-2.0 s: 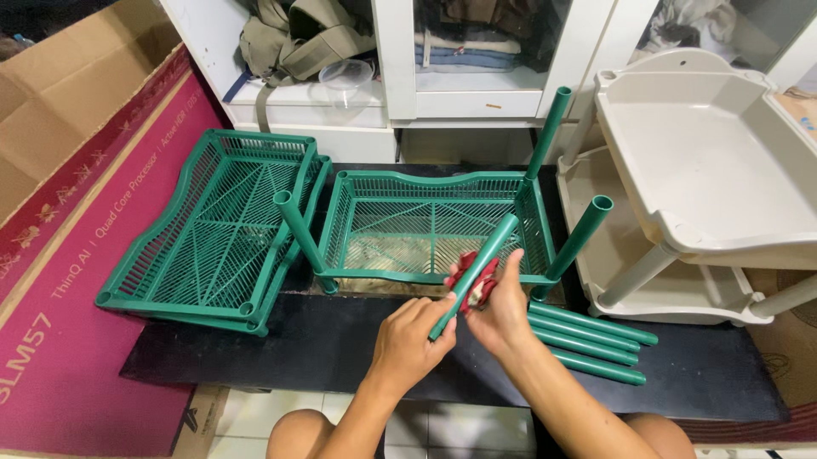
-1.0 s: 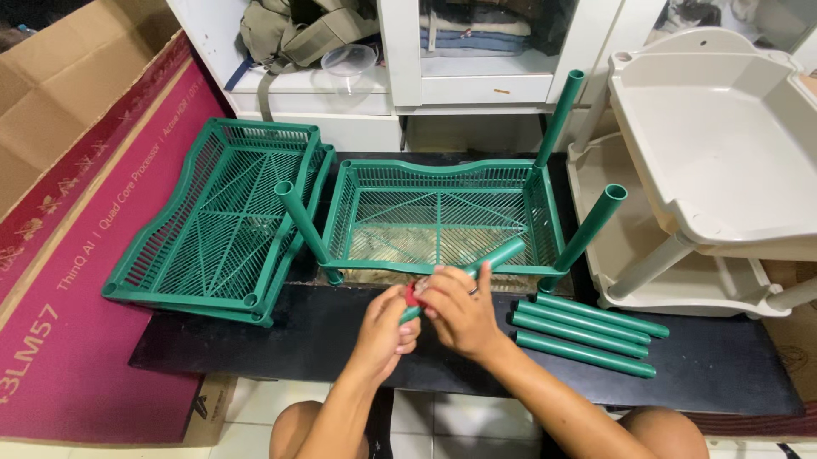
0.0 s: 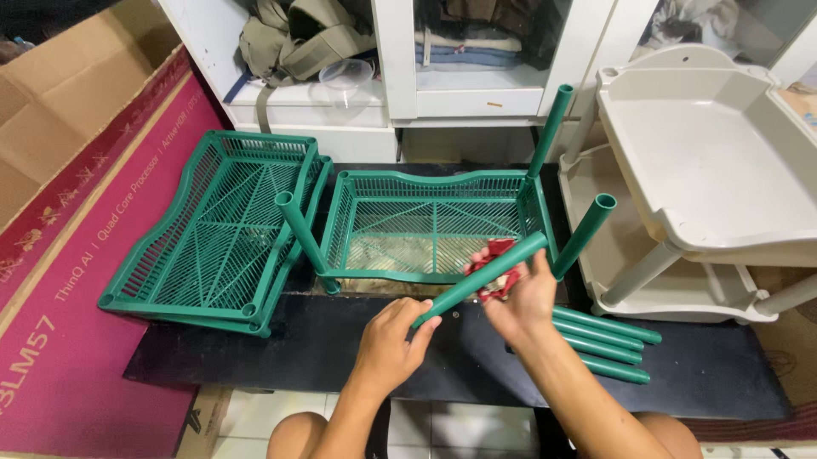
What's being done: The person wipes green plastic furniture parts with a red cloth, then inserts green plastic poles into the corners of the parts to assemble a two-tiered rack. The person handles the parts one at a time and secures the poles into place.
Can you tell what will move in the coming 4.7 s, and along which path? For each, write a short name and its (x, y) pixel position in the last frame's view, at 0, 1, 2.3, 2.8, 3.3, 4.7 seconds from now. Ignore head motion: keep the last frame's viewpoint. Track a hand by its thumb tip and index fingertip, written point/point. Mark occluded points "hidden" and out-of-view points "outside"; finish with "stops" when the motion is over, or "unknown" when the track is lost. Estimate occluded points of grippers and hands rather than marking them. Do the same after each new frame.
green plastic pole: (477, 280) (440, 276) (407, 276) (409, 280) (469, 267) (456, 276)
red cloth: (498, 268) (505, 240) (416, 283) (466, 257) (468, 279) (508, 229)
left hand: (436, 320)/(428, 303) (386, 284)/(387, 302) (432, 297)/(430, 284) (377, 268)/(379, 265) (453, 301)/(449, 279) (412, 303)/(416, 294)
right hand: (541, 239)/(493, 243) (511, 238)/(507, 237) (427, 302)/(415, 280) (471, 272)/(464, 257) (493, 259)/(453, 253) (510, 242)/(507, 228)

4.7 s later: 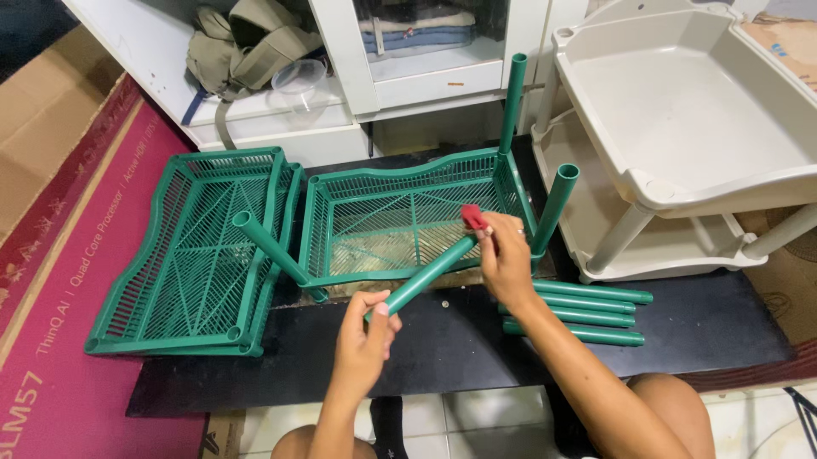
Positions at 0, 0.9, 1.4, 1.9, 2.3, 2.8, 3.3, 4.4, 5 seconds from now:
green plastic pole: (428, 274) (411, 271) (458, 251) (416, 263) (425, 272) (379, 259) (418, 279) (377, 286) (315, 184)
red cloth: (475, 219) (467, 225) (473, 257) (524, 213) (400, 278) (489, 234) (460, 271) (401, 272) (403, 243)
left hand: (386, 307)/(389, 297) (348, 295)/(347, 288) (420, 306)/(418, 281) (355, 298)/(368, 284) (383, 294)/(395, 299) (341, 289)/(356, 281) (420, 314)/(416, 293) (344, 302)/(356, 303) (338, 190)/(328, 183)
right hand: (478, 232)/(473, 219) (477, 234)/(470, 229) (483, 231)/(458, 225) (535, 214)/(535, 191) (418, 294)/(398, 284) (492, 231)/(484, 216) (520, 242)/(448, 244) (412, 275)/(397, 272) (398, 251)/(402, 244)

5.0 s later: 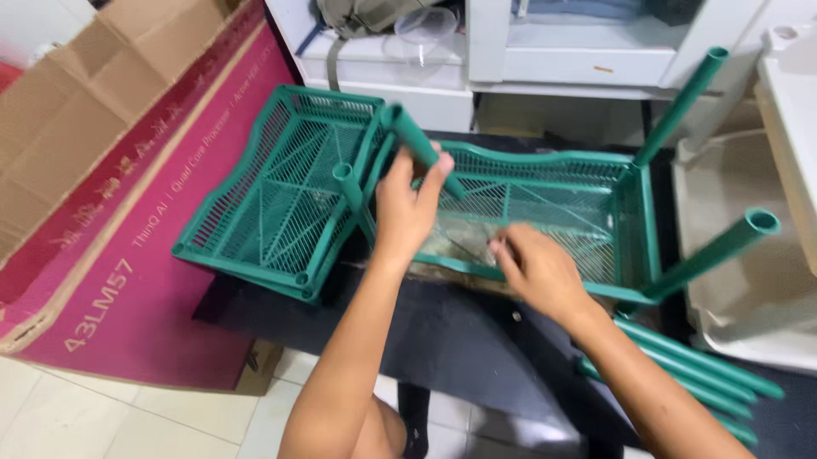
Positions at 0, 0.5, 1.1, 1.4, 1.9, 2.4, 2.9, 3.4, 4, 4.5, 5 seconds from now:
green plastic pole: (425, 154) (395, 77) (402, 79) (404, 86) (404, 82) (422, 93) stops
red cloth: (498, 241) (469, 259) hidden hidden hidden hidden hidden hidden (634, 327) (668, 355) (686, 368)
left hand: (443, 165)/(432, 153) (415, 87)/(402, 88) (418, 94)/(407, 91) (420, 98)/(410, 92) (420, 105)/(410, 98) (467, 185)/(466, 173) (543, 438)/(541, 435) outside outside (447, 306)/(450, 308) (626, 427)/(639, 338)
right hand: (490, 249)/(495, 241) (455, 271)/(468, 256) (455, 269)/(468, 260) (454, 268)/(466, 262) (451, 267)/(466, 263) (513, 274)/(520, 271) (570, 303)/(581, 288) (589, 294)/(579, 280) (598, 346)/(607, 338) (663, 328)/(657, 346) (678, 335)/(675, 354)

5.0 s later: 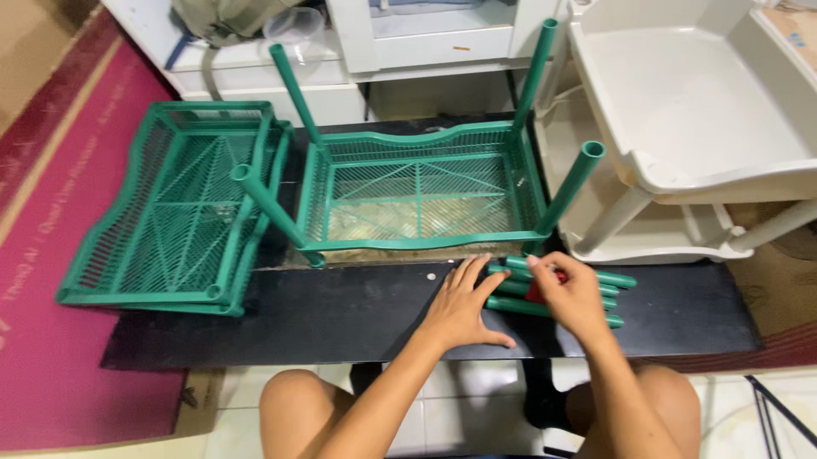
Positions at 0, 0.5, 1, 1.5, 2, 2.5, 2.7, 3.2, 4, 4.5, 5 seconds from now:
red cloth: (543, 286) (538, 289) (506, 297) (475, 311) (369, 307) (581, 225) (625, 299) (673, 293) (379, 289) (505, 278) (341, 299)
green slotted plastic tray: (179, 204) (179, 204) (179, 204) (160, 218) (108, 213) (300, 203) (407, 300) (455, 328) (460, 357) (457, 348) (464, 343)
bunch of green plastic poles: (559, 291) (586, 300) stops
left hand: (512, 346)/(507, 271) (560, 323)/(533, 264) (179, 297)/(161, 309) (139, 279)/(146, 292) (130, 309)/(138, 313) (94, 322)/(72, 273) (213, 337)/(213, 280) (297, 363)/(329, 309) (300, 390)/(336, 327) (314, 384)/(334, 319) (306, 393)/(349, 350)
right hand: (532, 261)/(534, 277) (529, 267)/(532, 277) (492, 276)/(497, 289) (460, 296)/(468, 306) (355, 288)/(361, 301) (623, 196)/(589, 186) (642, 264)/(621, 242) (689, 273)/(669, 272) (411, 344)/(386, 309) (521, 295)/(507, 283) (337, 330)/(329, 323)

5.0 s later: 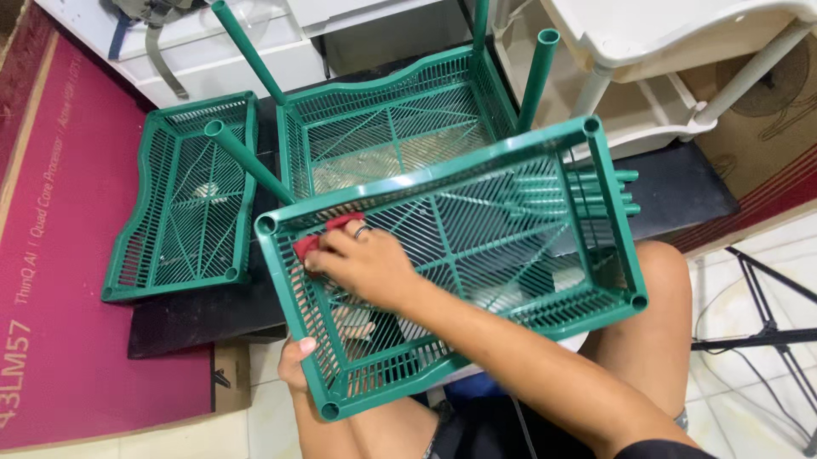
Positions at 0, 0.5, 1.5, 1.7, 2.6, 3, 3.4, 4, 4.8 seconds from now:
red cloth: (319, 238) (477, 162) (406, 193) (458, 107) (399, 160) (357, 212) (453, 132) (303, 197) (423, 155)
green slotted plastic tray: (449, 260) (431, 249) (408, 227) (396, 212) (426, 212) (424, 210) (420, 215) (428, 218) (394, 211)
left hand: (309, 339)/(343, 296) (304, 335)/(292, 262) (266, 340)/(255, 253) (231, 339)/(220, 237) (255, 302)/(268, 222) (264, 297)/(274, 218) (272, 292)/(282, 221) (262, 308)/(278, 230) (242, 288)/(247, 217)
right hand: (323, 269)/(312, 263) (482, 182)/(480, 167) (419, 219)/(414, 201) (459, 131)/(461, 110) (428, 173)/(412, 148) (379, 252)/(334, 240) (478, 154)/(445, 140) (321, 247)/(293, 231) (437, 174)/(422, 162)

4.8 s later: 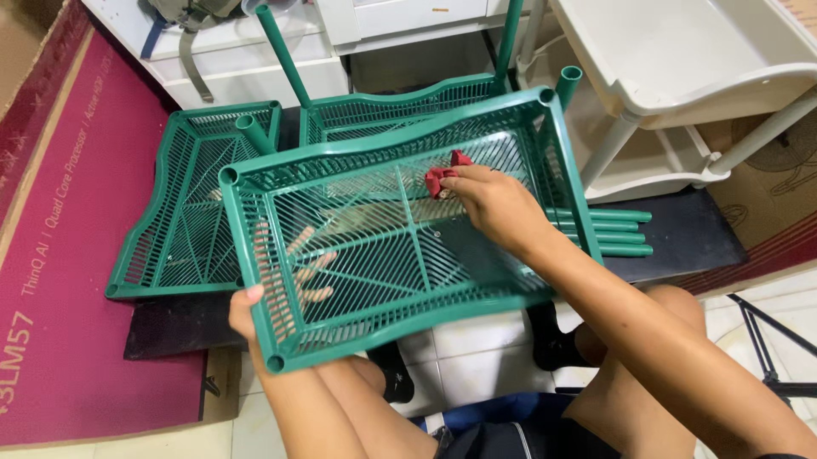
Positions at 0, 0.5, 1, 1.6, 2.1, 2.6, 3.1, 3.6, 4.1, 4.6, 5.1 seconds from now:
red cloth: (446, 176) (385, 198) (487, 152) (435, 294) (431, 289) (368, 328) (368, 307) (414, 285) (552, 189) (464, 208) (387, 335)
green slotted plastic tray: (411, 227) (445, 245) (419, 227) (412, 219) (417, 231) (397, 219) (390, 193) (382, 210) (355, 232) (354, 217) (314, 198)
left hand: (260, 289)/(270, 220) (291, 286)/(310, 222) (269, 286)/(281, 221) (260, 308)/(264, 232) (269, 321)/(270, 243) (232, 332)/(232, 249) (249, 343)/(217, 254) (273, 393)/(217, 302) (237, 401)/(193, 318) (289, 390)/(255, 312) (336, 381)/(256, 323)
right hand: (458, 196)/(443, 183) (408, 216)/(390, 204) (498, 168)/(487, 161) (454, 315)/(436, 298) (429, 312)/(441, 302) (412, 350)/(377, 340) (410, 346)/(387, 329) (451, 285)/(446, 276) (581, 167)/(594, 164) (480, 197)/(478, 175) (415, 306)/(396, 302)

